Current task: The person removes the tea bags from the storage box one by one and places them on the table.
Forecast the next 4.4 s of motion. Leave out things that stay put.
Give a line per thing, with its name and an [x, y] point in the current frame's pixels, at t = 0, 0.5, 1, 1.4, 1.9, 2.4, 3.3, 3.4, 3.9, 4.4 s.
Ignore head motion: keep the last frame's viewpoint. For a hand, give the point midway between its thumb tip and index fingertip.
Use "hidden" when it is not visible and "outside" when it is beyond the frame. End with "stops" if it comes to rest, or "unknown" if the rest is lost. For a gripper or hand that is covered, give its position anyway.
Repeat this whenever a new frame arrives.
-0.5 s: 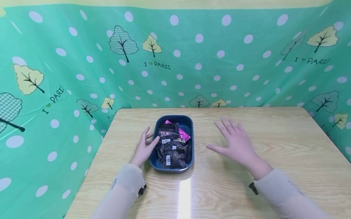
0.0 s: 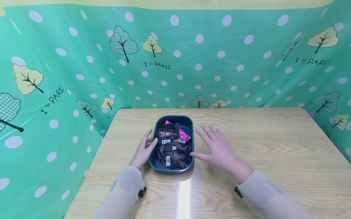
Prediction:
black tea bag with barcode: [175, 161] [175, 161] [175, 161] [174, 160] [173, 160] [170, 161] [187, 138] [192, 137] [208, 137] [210, 145]
right hand: [192, 142] [178, 150] [175, 156] [174, 157] [175, 157] [172, 158] [192, 138] [197, 136] [214, 133] [216, 141]

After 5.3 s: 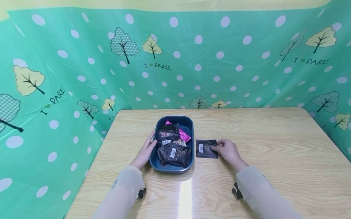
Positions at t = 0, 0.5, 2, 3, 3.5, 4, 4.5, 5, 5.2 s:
right hand: [214, 147] [214, 146] [204, 139] [185, 144] [178, 151] [176, 152] stops

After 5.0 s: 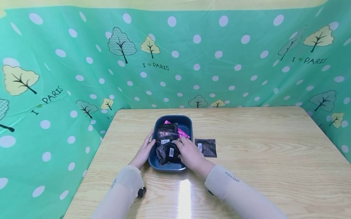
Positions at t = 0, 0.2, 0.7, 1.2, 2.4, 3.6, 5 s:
black tea bag with barcode: [173, 153] [173, 154] [174, 147] [185, 138] [216, 138] [220, 146] [219, 148]
right hand: [174, 149] [173, 150] [175, 148] [188, 137] [220, 137] [227, 143] [223, 143]

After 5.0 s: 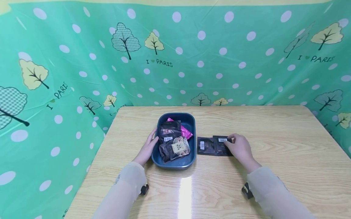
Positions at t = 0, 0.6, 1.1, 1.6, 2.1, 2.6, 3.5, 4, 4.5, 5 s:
black tea bag with beige label: [179, 147] [179, 147] [179, 147] [174, 149] [174, 149] [175, 150] [175, 153] [175, 155] [174, 154] [173, 152]
right hand: [226, 141] [203, 135] [182, 144] [176, 145] [172, 145] [173, 145] [176, 147] [173, 150] [173, 147] [174, 146]

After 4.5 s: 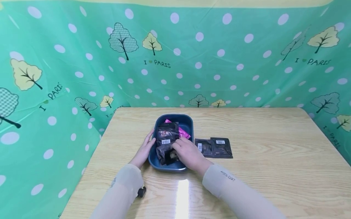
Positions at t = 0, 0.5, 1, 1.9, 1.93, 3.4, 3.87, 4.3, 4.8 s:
black tea bag with beige label: [172, 156] [171, 154] [180, 145] [202, 131] [203, 131] [235, 143] [236, 145] stops
right hand: [171, 149] [171, 148] [176, 144] [207, 130] [208, 130] [242, 142] [242, 144] stops

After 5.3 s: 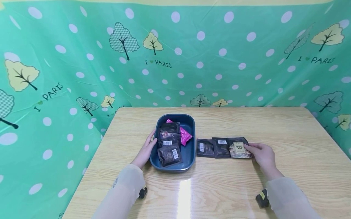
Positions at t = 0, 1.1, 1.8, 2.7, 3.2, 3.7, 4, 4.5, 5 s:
right hand: [246, 146] [244, 141] [231, 132] [202, 131] [185, 142] [175, 149] [173, 152] stops

